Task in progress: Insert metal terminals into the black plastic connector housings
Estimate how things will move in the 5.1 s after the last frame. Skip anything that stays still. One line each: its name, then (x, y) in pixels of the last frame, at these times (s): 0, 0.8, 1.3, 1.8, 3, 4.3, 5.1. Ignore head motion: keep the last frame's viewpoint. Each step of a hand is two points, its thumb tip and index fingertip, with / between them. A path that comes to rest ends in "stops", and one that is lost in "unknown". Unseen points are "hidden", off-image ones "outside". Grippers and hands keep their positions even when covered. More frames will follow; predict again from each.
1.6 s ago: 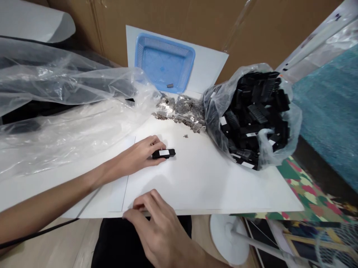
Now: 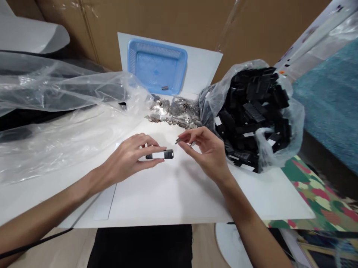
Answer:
black connector housing with white label: (160, 155) (159, 157) (160, 158) (161, 157) (150, 148) (119, 141) (129, 143)
small metal terminal: (177, 141) (172, 146) (171, 149) (172, 153) hidden hidden hidden
small metal terminal: hidden hidden hidden hidden hidden (142, 121) (150, 139)
left hand: (162, 158)/(167, 150) (164, 147)/(168, 158) (163, 148)/(169, 158) (161, 146)/(170, 158) (158, 145)/(162, 145) (126, 132)/(135, 140) (137, 150)/(140, 142)
right hand: (179, 143)/(192, 145) (174, 149)/(185, 153) (174, 151)/(182, 156) (171, 158)/(184, 157) (161, 156)/(175, 149) (146, 130)/(143, 131) (148, 138)/(167, 137)

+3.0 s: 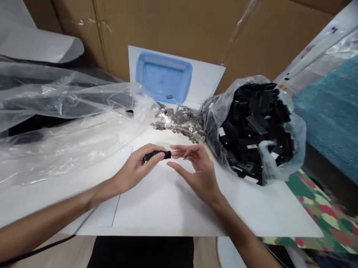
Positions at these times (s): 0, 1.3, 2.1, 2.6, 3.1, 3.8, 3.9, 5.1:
black connector housing with white label: (157, 156) (128, 148) (136, 150) (144, 158) (144, 160) (143, 162) (143, 161) (139, 159)
small metal terminal: hidden (148, 128) (157, 147) (155, 153) (152, 155) hidden hidden hidden
left hand: (165, 153)/(168, 153) (135, 139)/(142, 146) (144, 156)/(146, 148) (148, 161)/(152, 153) (150, 162)/(151, 155) (152, 165)/(157, 155) (151, 165)/(158, 156) (149, 154)/(150, 162)
right hand: (168, 164)/(182, 157) (152, 136)/(149, 137) (156, 145)/(173, 145) (156, 151)/(171, 153) (152, 153)/(170, 154) (155, 160)/(173, 157) (155, 160)/(173, 157) (160, 164)/(156, 167)

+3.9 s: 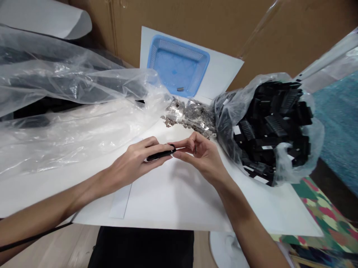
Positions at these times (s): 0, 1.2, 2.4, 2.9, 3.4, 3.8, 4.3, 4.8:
black connector housing with white label: (161, 153) (153, 150) (82, 94) hidden hidden hidden hidden hidden
black connector housing: hidden hidden hidden (198, 174) (193, 180) (325, 111) (295, 81) hidden
left hand: (168, 158)/(174, 149) (165, 147)/(164, 154) (80, 100)/(77, 88) (76, 102)/(73, 100) (117, 124)/(115, 112) (145, 139)/(141, 135) (142, 144)/(143, 146) (145, 145)/(145, 145)
right hand: (174, 153)/(192, 151) (174, 157)/(171, 160) (286, 116)/(300, 114) (295, 120)/(315, 128) (224, 169)/(240, 166) (297, 108)/(323, 111) (275, 89)/(292, 82) (343, 88)/outside

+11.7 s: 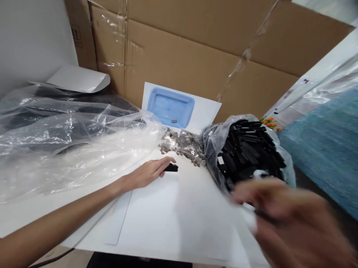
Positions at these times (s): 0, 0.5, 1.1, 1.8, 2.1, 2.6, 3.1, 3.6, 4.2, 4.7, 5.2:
small white label sticker: (249, 217) (184, 164) (179, 166) (172, 168) stops
left hand: (169, 162)/(175, 164) (171, 167)/(171, 162) (173, 175)/(170, 167) (173, 176)/(165, 168) (174, 176)/(165, 168) (174, 176)/(166, 168) (174, 176)/(166, 168) (175, 177)/(168, 168) (174, 176)/(167, 168) (173, 173)/(177, 164) (172, 171)/(177, 162)
right hand: (222, 192)/(231, 192) (181, 166)/(182, 164) (187, 167)/(181, 164) (175, 171)/(168, 165) (175, 172)/(171, 162) (175, 174)/(169, 162) (176, 174)/(169, 165) (178, 171)/(173, 165) (176, 172)/(169, 170) (196, 158)/(196, 159) (196, 162)/(195, 163)

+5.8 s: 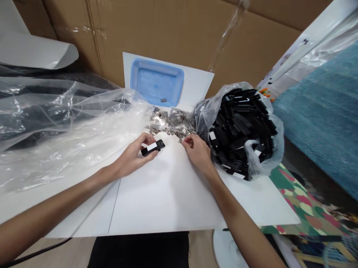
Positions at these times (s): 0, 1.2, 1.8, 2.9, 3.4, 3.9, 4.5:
black connector housing: (153, 147) (157, 150) (159, 152) (156, 155) (155, 155) (148, 149) (141, 144)
small metal terminal: (181, 141) (167, 149) (169, 151) hidden hidden hidden hidden
left hand: (157, 151)/(155, 144) (157, 154)/(158, 145) (156, 159)/(163, 150) (159, 160)/(169, 152) (157, 160)/(167, 157) (154, 148)/(159, 149) (145, 148)/(143, 144)
right hand: (184, 142)/(185, 144) (168, 151)/(169, 146) (169, 152)/(170, 151) (163, 159)/(162, 151) (161, 159)/(161, 154) (162, 155)/(154, 150) (152, 143)/(149, 137)

